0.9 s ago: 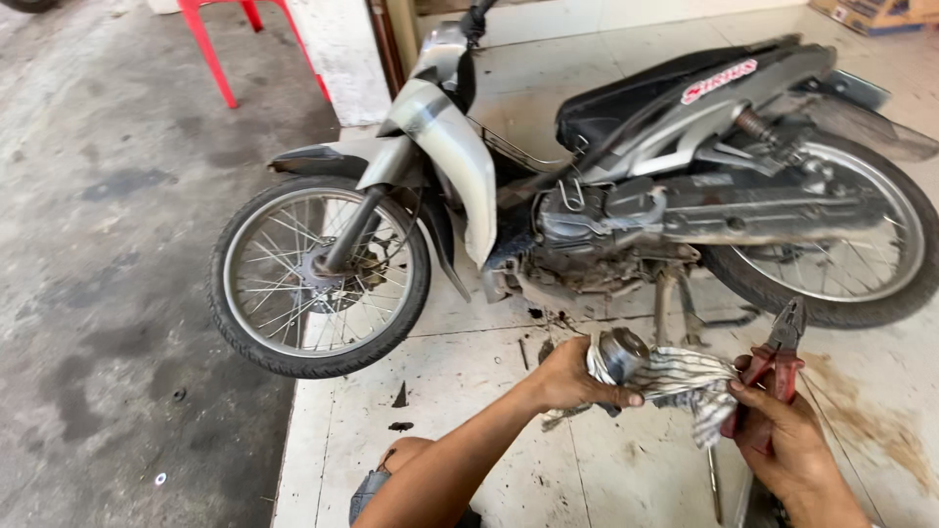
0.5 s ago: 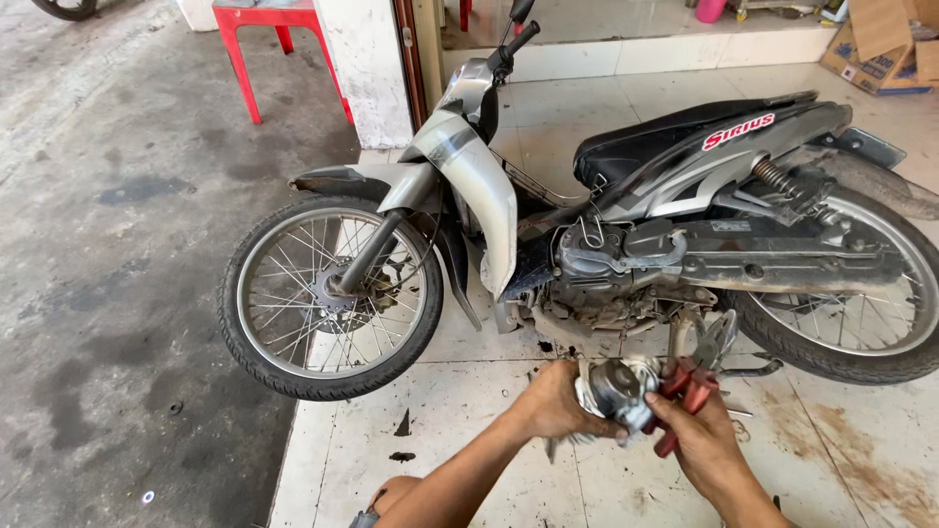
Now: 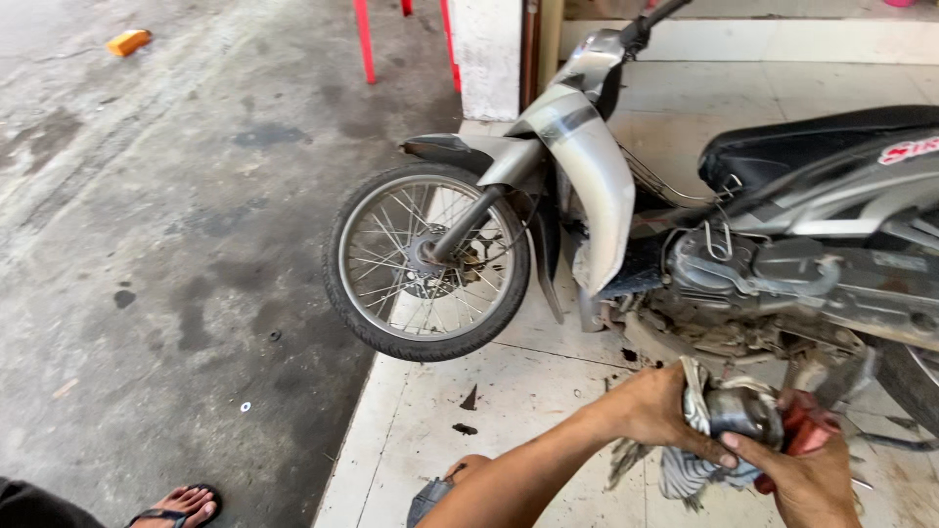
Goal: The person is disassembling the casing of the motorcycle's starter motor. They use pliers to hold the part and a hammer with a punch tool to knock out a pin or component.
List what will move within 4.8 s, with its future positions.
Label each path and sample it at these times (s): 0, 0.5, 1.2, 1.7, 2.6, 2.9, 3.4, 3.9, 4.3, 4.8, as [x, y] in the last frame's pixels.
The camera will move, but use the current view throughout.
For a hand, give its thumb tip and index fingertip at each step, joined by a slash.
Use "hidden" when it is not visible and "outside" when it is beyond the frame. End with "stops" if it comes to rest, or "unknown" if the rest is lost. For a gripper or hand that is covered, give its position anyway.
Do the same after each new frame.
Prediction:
cylindrical metal starter motor: [738, 414] [756, 392] [749, 401] [728, 411] [743, 443] [743, 443] [740, 430] [751, 435] [751, 436] [745, 419]
red-handled pliers: [811, 418] [827, 401] [819, 423] [856, 469] [816, 509] [809, 511] [830, 504] [808, 491] stops
dirty striped rag: [687, 452] [697, 418] [721, 496] [737, 477] [766, 505] [767, 473] [762, 498] [723, 423] [770, 497] [770, 485]
left hand: [725, 468]/[716, 400] [678, 411]/[717, 378] [753, 464]/[751, 396] [747, 473]/[755, 419] [774, 480]/[767, 418] [751, 457]/[756, 412] [766, 456]/[748, 401] [772, 453]/[749, 403] [774, 457]/[746, 407] [753, 453]/[738, 398]
right hand: [724, 438]/[768, 414] [737, 410]/[795, 397] [732, 422]/[788, 412] [811, 510]/[823, 481] outside/[854, 477] outside/[849, 469] outside/[839, 519] outside/[840, 516] outside/[863, 471] outside/[820, 474]

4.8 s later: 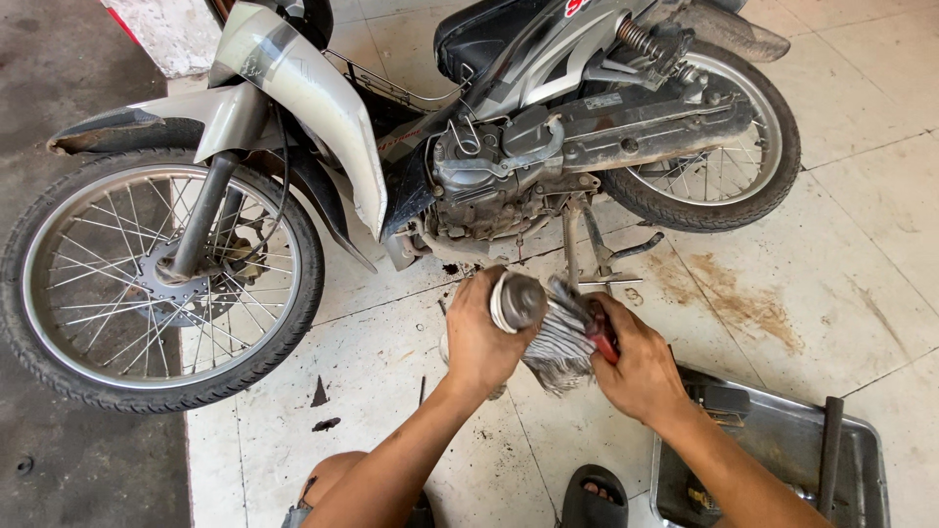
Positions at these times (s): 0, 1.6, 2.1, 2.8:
cylindrical metal starter motor: [521, 301] hidden [535, 266] [553, 251]
red-handled pliers: [593, 323] hidden [542, 366] hidden
dirty striped rag: [555, 346] hidden [502, 277] [534, 323]
right hand: [597, 360]/[591, 309] [548, 371]/[541, 362] [535, 277]/[537, 269] [540, 255]/[560, 242]

